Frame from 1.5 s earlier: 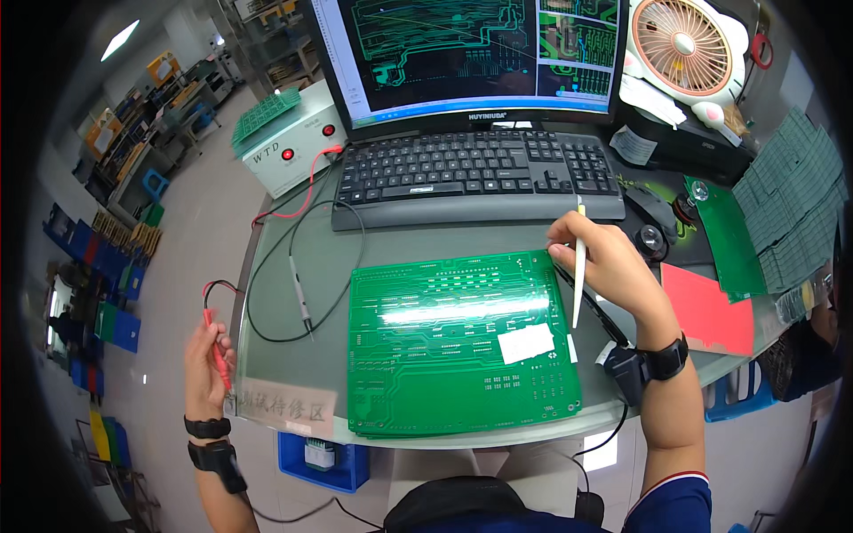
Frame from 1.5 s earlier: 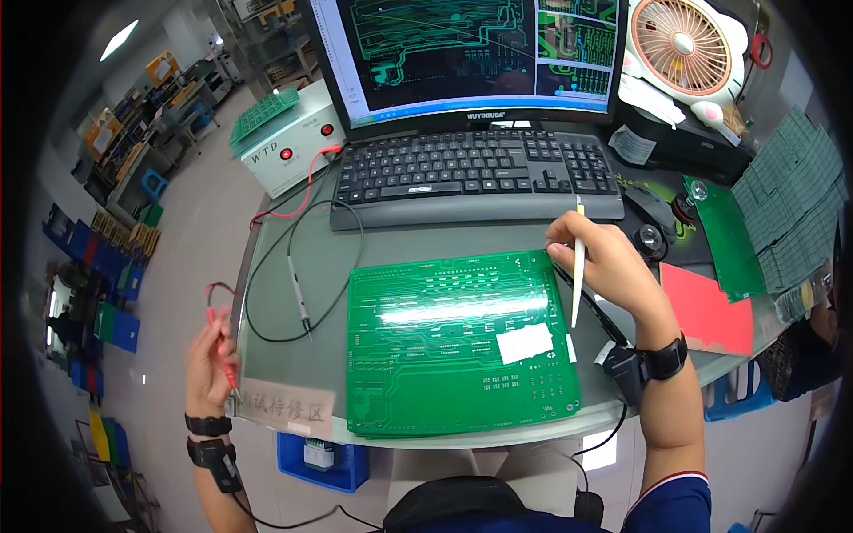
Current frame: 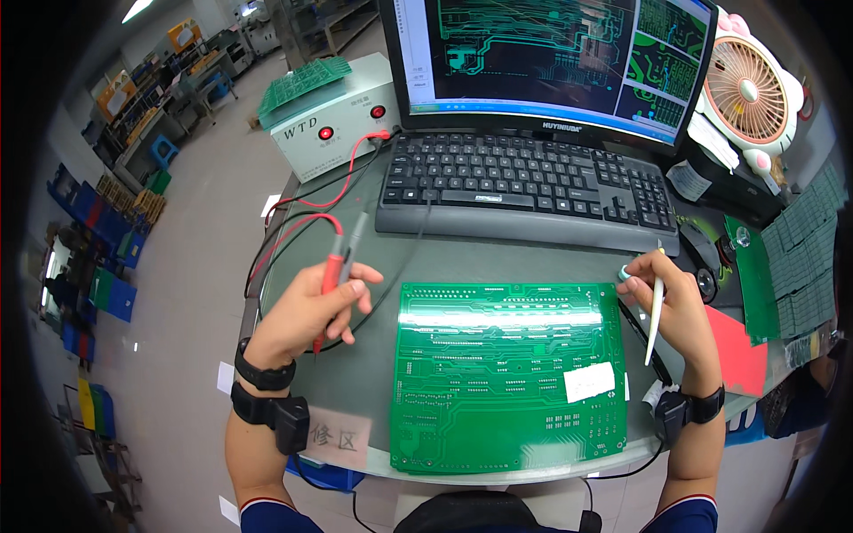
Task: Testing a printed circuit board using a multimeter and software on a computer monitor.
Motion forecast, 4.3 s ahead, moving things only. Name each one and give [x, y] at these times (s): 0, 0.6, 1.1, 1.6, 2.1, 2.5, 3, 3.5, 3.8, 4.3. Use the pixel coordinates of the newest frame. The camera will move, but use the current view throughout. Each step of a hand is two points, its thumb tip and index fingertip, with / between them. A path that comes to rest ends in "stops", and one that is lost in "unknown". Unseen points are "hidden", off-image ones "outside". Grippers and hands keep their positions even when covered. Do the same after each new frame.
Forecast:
red test probe: [329, 284] [346, 296] [343, 312] [316, 293] [336, 315] [302, 308] [351, 364] stops
gray test probe: [352, 251] [378, 254] [370, 268] [341, 236] [349, 287] [316, 289] [377, 331] [373, 331] stops
white and yellow craft knife: [656, 306] [657, 306] [677, 293] [692, 319] [580, 466] [520, 420] [515, 435] [513, 440] stops
large green circuit board: [510, 376] [511, 365] [523, 380] [527, 419] stops
white paper slip: [589, 382] [592, 376] [612, 382] stops
left hand: [363, 284]/[374, 281] [384, 297]/[394, 290] [391, 322]/[383, 299] [366, 274]/[386, 275] [340, 233]/[421, 295] [336, 307]/[376, 380] [385, 400]/[402, 435] stops
right hand: [630, 283]/[634, 274] [635, 273]/[637, 272] [642, 276]/[653, 255] [656, 279]/[658, 264] [507, 470]/[492, 420] [463, 409]/[471, 384] [459, 415]/[475, 404] stops

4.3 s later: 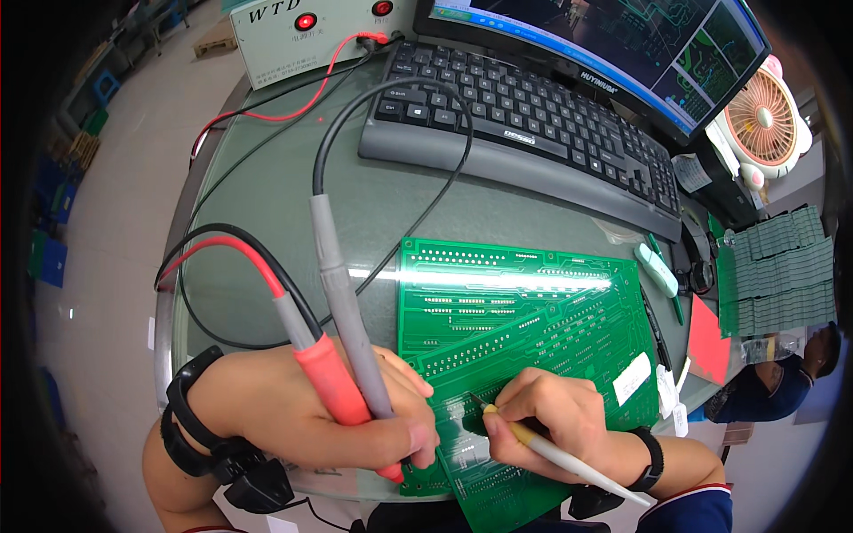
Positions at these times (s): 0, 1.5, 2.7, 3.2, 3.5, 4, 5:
red test probe: [333, 381] [330, 382] [364, 411] [372, 397] [370, 400] [368, 430] [272, 307]
gray test probe: [346, 313] [343, 312] [372, 356] [384, 338] [382, 338] [356, 370] [330, 266]
white and yellow craft knife: [562, 456] [557, 454] [674, 401] [561, 408] [552, 418] [704, 422] [702, 419]
white paper slip: [632, 378] [632, 378] [636, 385] [500, 394] [491, 409] [698, 390] hidden
left hand: [403, 435]/[418, 462] [401, 439]/[419, 461] [437, 443]/[442, 471] [438, 444]/[443, 462] [442, 444]/[446, 463] [437, 441]/[432, 464] [284, 312]/[249, 300]
right hand: [482, 418]/[510, 415] [479, 421]/[511, 416] [632, 392]/[650, 392] [517, 397]/[516, 392] [515, 407]/[505, 399] [694, 401]/[704, 401] [695, 400]/[706, 391]

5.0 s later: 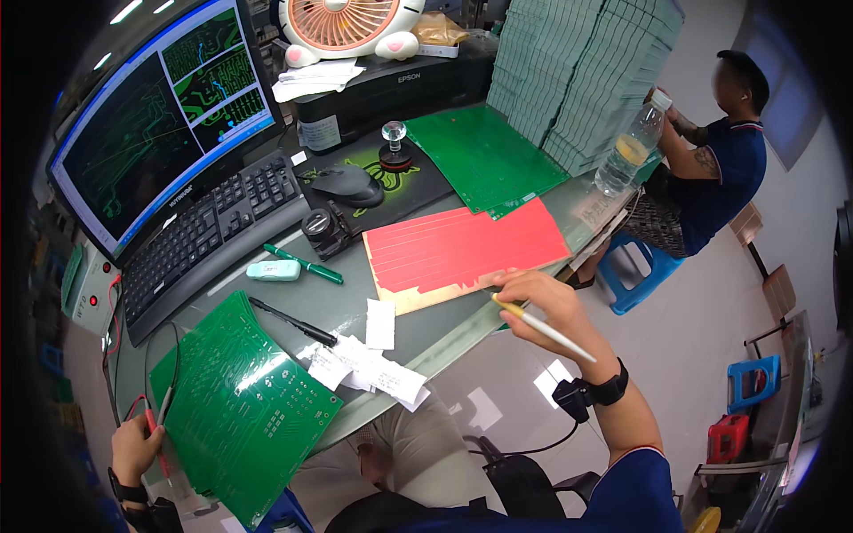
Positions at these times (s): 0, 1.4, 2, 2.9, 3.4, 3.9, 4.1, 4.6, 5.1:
red test probe: [155, 432] [148, 430] [157, 432] [107, 417] [133, 414] [147, 419] [152, 422] stops
gray test probe: [167, 401] [122, 379] [132, 380] [99, 411] [120, 395] [133, 388] [138, 388] stops
white and yellow craft knife: [542, 328] [525, 338] [526, 342] [235, 348] [192, 400] [202, 392] [201, 390] [201, 390] [194, 397]
small red marker sticker: hidden hidden hidden [195, 379] [180, 431] [189, 427] stops
left hand: [158, 431]/[147, 433] [136, 405]/[146, 418] [146, 406]/[156, 421] [92, 393]/[111, 410] [147, 413]/[150, 405] [163, 420]/[163, 408] [168, 424]/[167, 413] stops
right hand: [507, 315]/[506, 298] [499, 311]/[493, 301] [499, 313]/[486, 302] [203, 347]/[237, 333] [192, 428]/[193, 415] [203, 418]/[203, 408] [202, 416]/[203, 408] [202, 417]/[203, 407] [197, 421]/[190, 403]

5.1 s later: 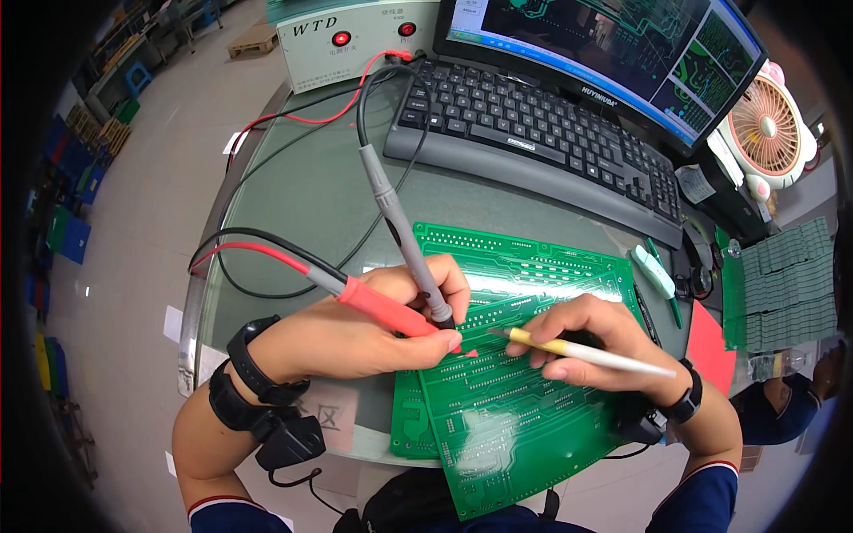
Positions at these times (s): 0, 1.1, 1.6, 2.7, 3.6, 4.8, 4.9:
red test probe: [388, 310] [350, 250] [471, 162] [454, 170] [354, 201] [585, 338] [570, 323]
gray test probe: [404, 236] [342, 184] [459, 123] [447, 120] [344, 155] [613, 290] [596, 274]
white and yellow craft knife: [586, 353] [716, 314] [657, 238] [617, 451] [625, 459] [661, 482] [650, 488]
large green circuit board: [530, 398] [530, 398] [530, 398] [527, 386] [538, 402] [696, 366] [683, 366]
left hand: [458, 347]/[450, 323] [400, 229]/[402, 264] [525, 164]/[526, 188] [488, 166]/[501, 172] [382, 178]/[420, 197] [621, 268]/[622, 338] [611, 269]/[610, 342]
right hand: [542, 375]/[537, 342] [672, 301]/[664, 292] [649, 219]/[649, 212] [588, 456]/[599, 436] [605, 453]/[605, 443] [669, 458]/[647, 425] [653, 467]/[630, 431]

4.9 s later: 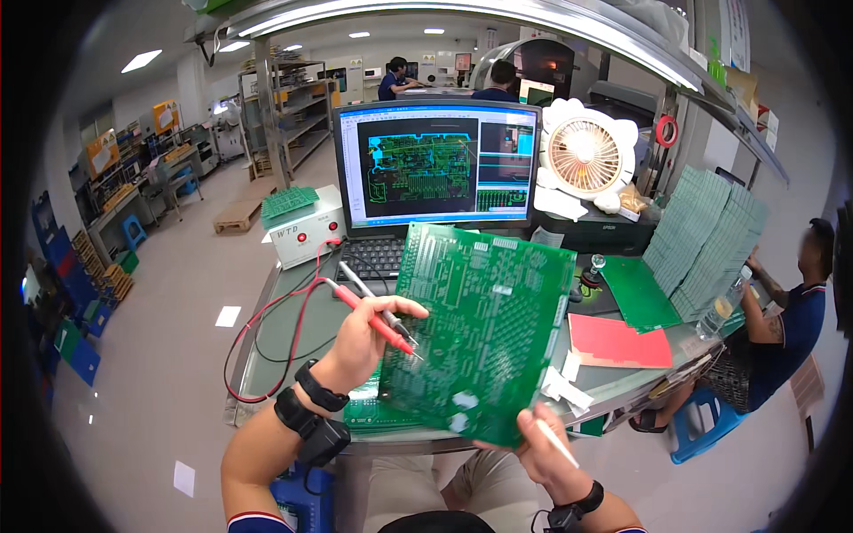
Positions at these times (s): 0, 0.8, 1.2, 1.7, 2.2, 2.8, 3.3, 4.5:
red test probe: [373, 317] [383, 346] [403, 331] [408, 343] [410, 349] [406, 350] [408, 350] [408, 363]
gray test probe: [373, 298] [396, 335] [411, 316] [409, 328] [411, 328] [499, 343] [509, 353] [509, 355]
white and yellow craft knife: [553, 440] [496, 352] [493, 353] [577, 283] [536, 293] [513, 343] [514, 357] [514, 356]
large green circuit board: [477, 333] [406, 419] [415, 422] stops
left hand: [383, 297]/[397, 323] [406, 348]/[409, 377] [430, 324]/[433, 359] [441, 361]/[445, 358] [441, 365]/[445, 358] [439, 364]/[441, 356] [439, 363]/[439, 356] [441, 376]/[435, 358]
right hand: [525, 413]/[505, 401] [467, 361]/[470, 353] [470, 360]/[472, 349] [557, 268]/[559, 264] [504, 283]/[502, 279] [480, 342]/[495, 345] [488, 358]/[502, 354] [486, 363]/[501, 356]

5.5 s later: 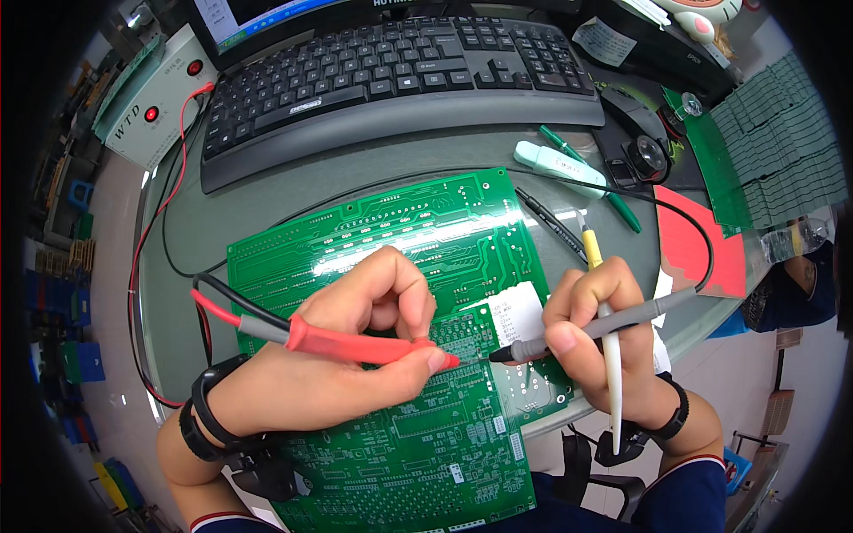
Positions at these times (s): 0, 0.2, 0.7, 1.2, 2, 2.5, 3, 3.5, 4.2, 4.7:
red test probe: [353, 348] [353, 349] [359, 366] [363, 362] [349, 386] [354, 390] [358, 394] stops
gray test probe: [597, 326] [596, 327] [597, 328] [596, 321] [385, 341] [393, 347] [400, 351] [411, 363] [411, 355] [408, 354]
white and yellow craft knife: [608, 336] [609, 336] [608, 337] [604, 338] [573, 424] [568, 431] [569, 431] [562, 442] stops
left hand: [441, 367]/[408, 321] [441, 367]/[408, 321] [440, 380]/[409, 331] [445, 377]/[433, 324] [408, 435]/[425, 456] [408, 436]/[425, 455] [417, 444]/[432, 448] [419, 440]/[420, 459] [419, 439]/[420, 458] [431, 443]/[405, 448]
right hand: [542, 335]/[574, 319] [545, 335]/[576, 318] [541, 336]/[574, 319] [528, 338]/[563, 315] [502, 403]/[509, 369] [485, 398]/[517, 389] [484, 395]/[519, 396] [478, 395]/[516, 400] [483, 392]/[519, 398] [483, 390]/[519, 395]

